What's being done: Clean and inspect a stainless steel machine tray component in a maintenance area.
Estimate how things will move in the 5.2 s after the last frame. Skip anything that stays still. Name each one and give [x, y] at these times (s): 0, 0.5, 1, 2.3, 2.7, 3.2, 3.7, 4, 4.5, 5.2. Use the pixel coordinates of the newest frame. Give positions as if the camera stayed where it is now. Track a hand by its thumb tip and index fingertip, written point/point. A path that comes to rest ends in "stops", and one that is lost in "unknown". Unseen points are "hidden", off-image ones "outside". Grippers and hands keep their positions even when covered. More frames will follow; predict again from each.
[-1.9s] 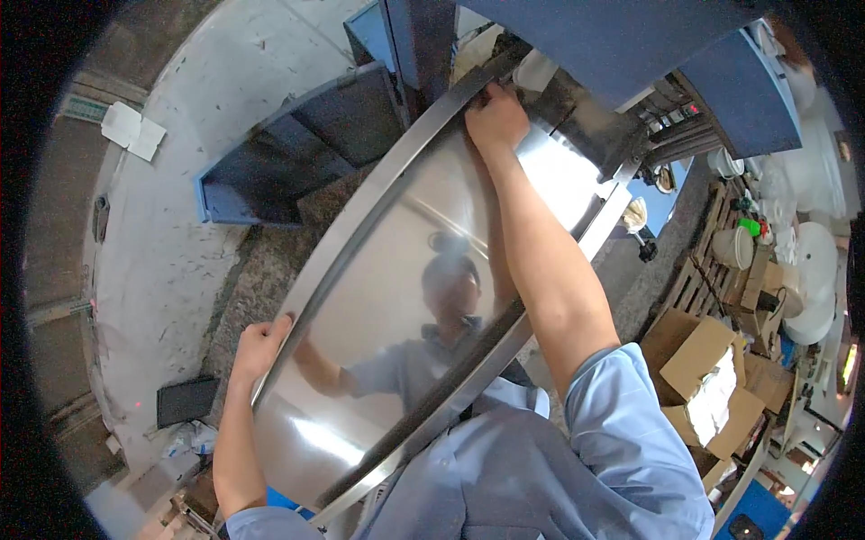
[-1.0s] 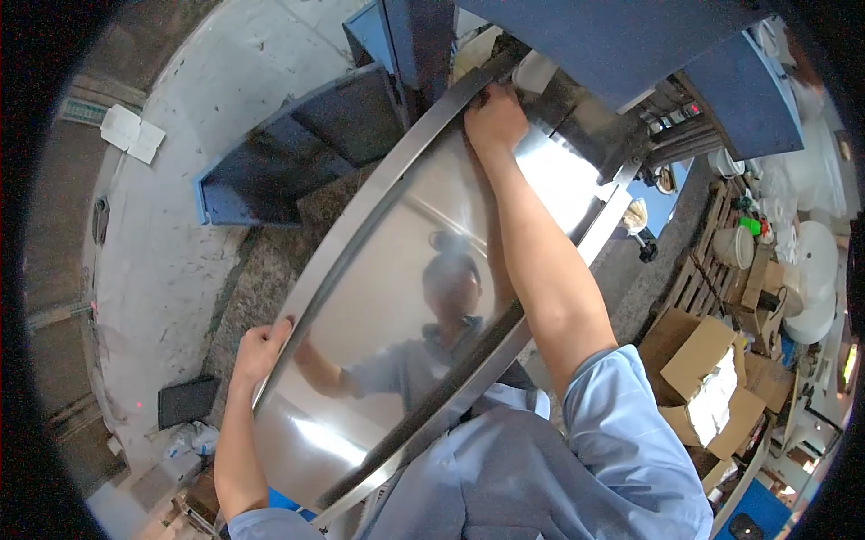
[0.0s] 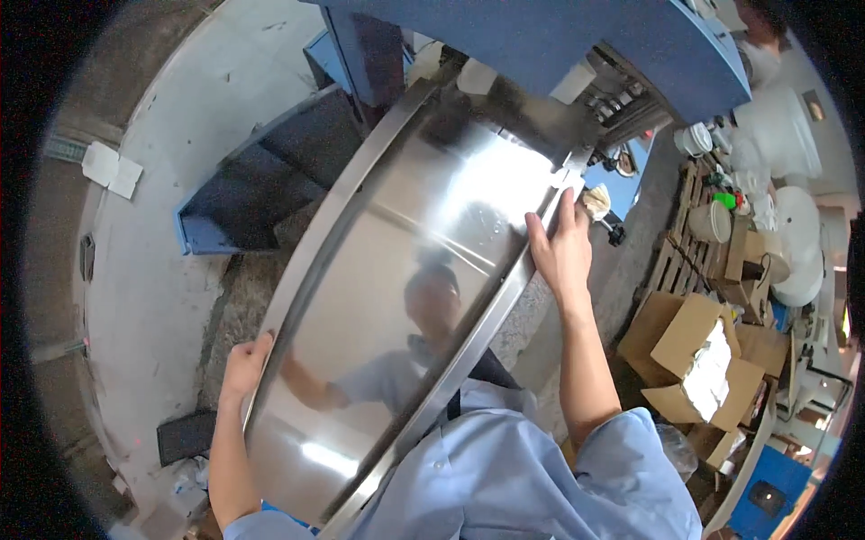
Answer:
stainless steel tray: [400, 300] [405, 291] [391, 285] [418, 265] [430, 260] [431, 261] [414, 267] stops
small metal bolts with washers: hidden hidden hidden hidden [718, 38] [718, 38] [718, 38] [718, 37] [724, 41] [736, 43]
left hand: [268, 338]/[271, 360] [269, 336]/[269, 359] [264, 336]/[271, 353] [532, 268]/[531, 225] [525, 268]/[522, 226] stops
right hand: [536, 219]/[578, 189] [542, 220]/[582, 188] [553, 212]/[583, 187] [538, 226]/[573, 190] [542, 231]/[561, 190] [768, 58]/[761, 54] [694, 26]/[704, 35] [701, 28]/[701, 28] [705, 34]/[695, 21] [728, 27]/[727, 28]

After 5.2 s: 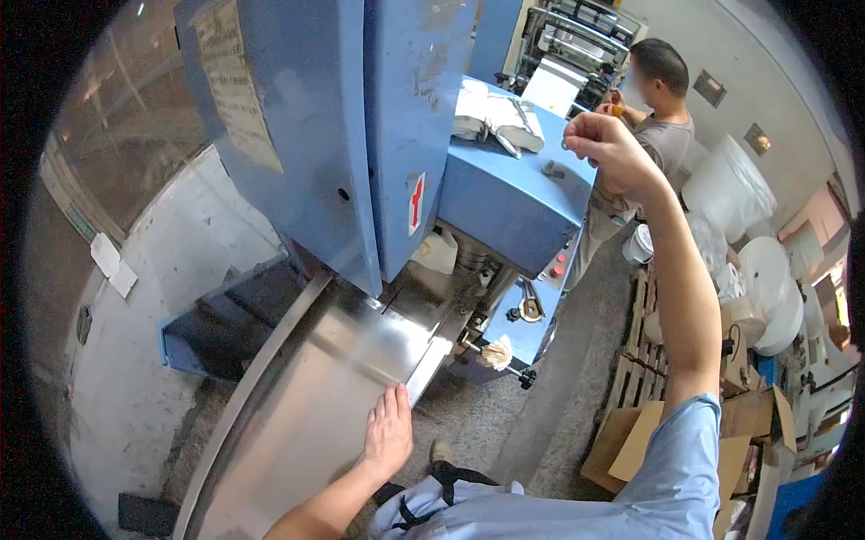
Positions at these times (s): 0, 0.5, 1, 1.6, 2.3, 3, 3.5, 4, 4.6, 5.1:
stainless steel tray: [316, 413] [317, 413] [317, 412] [319, 412] [307, 425] [301, 418] [299, 417] [307, 403] [317, 387] [320, 384]
small metal bolts with washers: [554, 167] [552, 166] [551, 167] [552, 167] [458, 287] [386, 376] [382, 373] hidden hidden hidden
left hand: [409, 417]/[401, 387] [407, 418]/[400, 387] [406, 418]/[400, 386] [406, 419]/[400, 386] [405, 418]/[400, 386] [393, 395]/[386, 380] [384, 372]/[395, 370] [408, 365]/[409, 355] [432, 358]/[433, 358] [437, 356]/[440, 351]
right hand: [567, 144]/[568, 145] [553, 158]/[555, 161] [550, 154]/[550, 156] [553, 153]/[551, 155] [490, 279]/[480, 270] [398, 375]/[398, 369] [394, 378]/[393, 369] [409, 404]/[408, 395] stops

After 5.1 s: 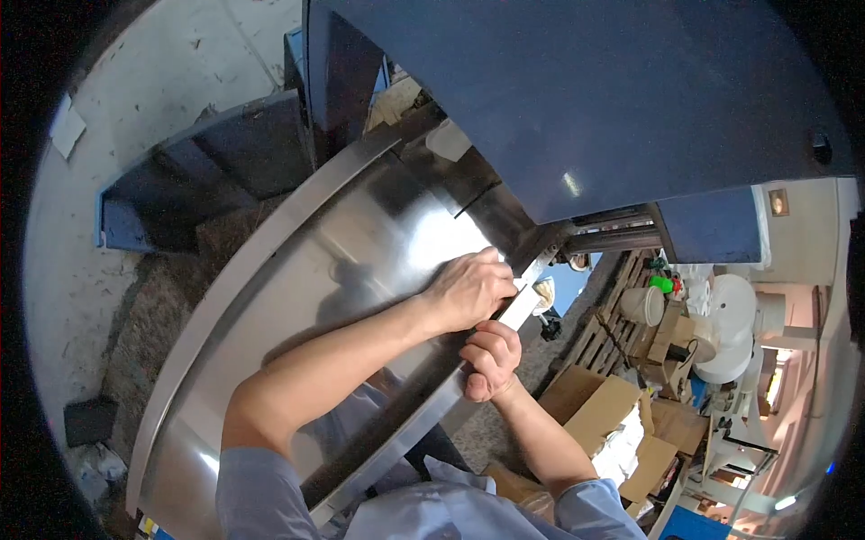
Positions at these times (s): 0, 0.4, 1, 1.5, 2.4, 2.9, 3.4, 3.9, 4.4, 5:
stainless steel tray: [327, 308] [329, 308] [329, 309] [335, 307] [335, 308] [329, 310] [330, 310] [333, 310] [335, 311] [348, 317]

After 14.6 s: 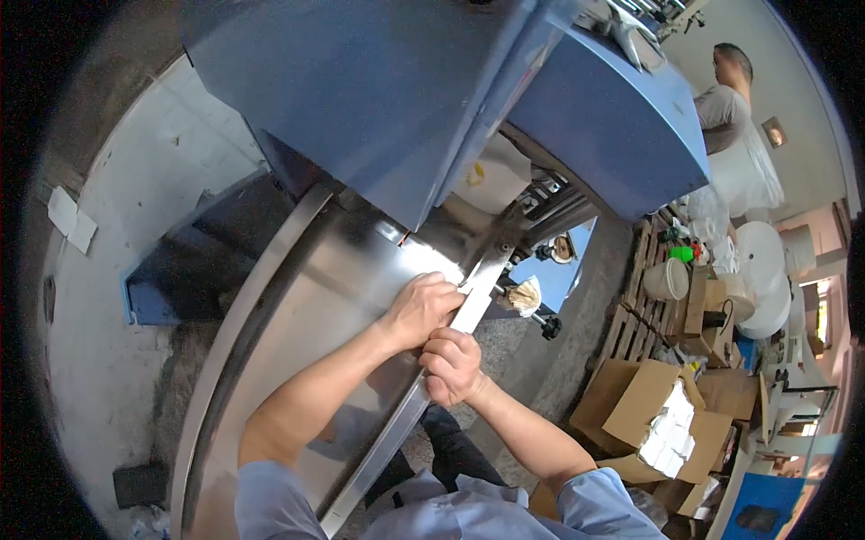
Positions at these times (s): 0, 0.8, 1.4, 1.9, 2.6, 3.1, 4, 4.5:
stainless steel tray: [327, 354] [323, 359] [321, 359] [321, 358] [324, 367] [310, 383] [317, 378] [307, 371]
left hand: [456, 312]/[457, 307] [453, 309]/[454, 304] [455, 311]/[456, 305] [458, 308]/[459, 303] [258, 350]/[231, 331] [218, 396]/[204, 399] [218, 396]/[198, 381] [215, 401]/[195, 382]
right hand: [430, 374]/[428, 358] [428, 373]/[426, 358] [428, 374]/[427, 359] [431, 371]/[428, 357] [432, 373]/[430, 358] [436, 375]/[432, 356] [466, 375]/[466, 368] [442, 404]/[441, 396]

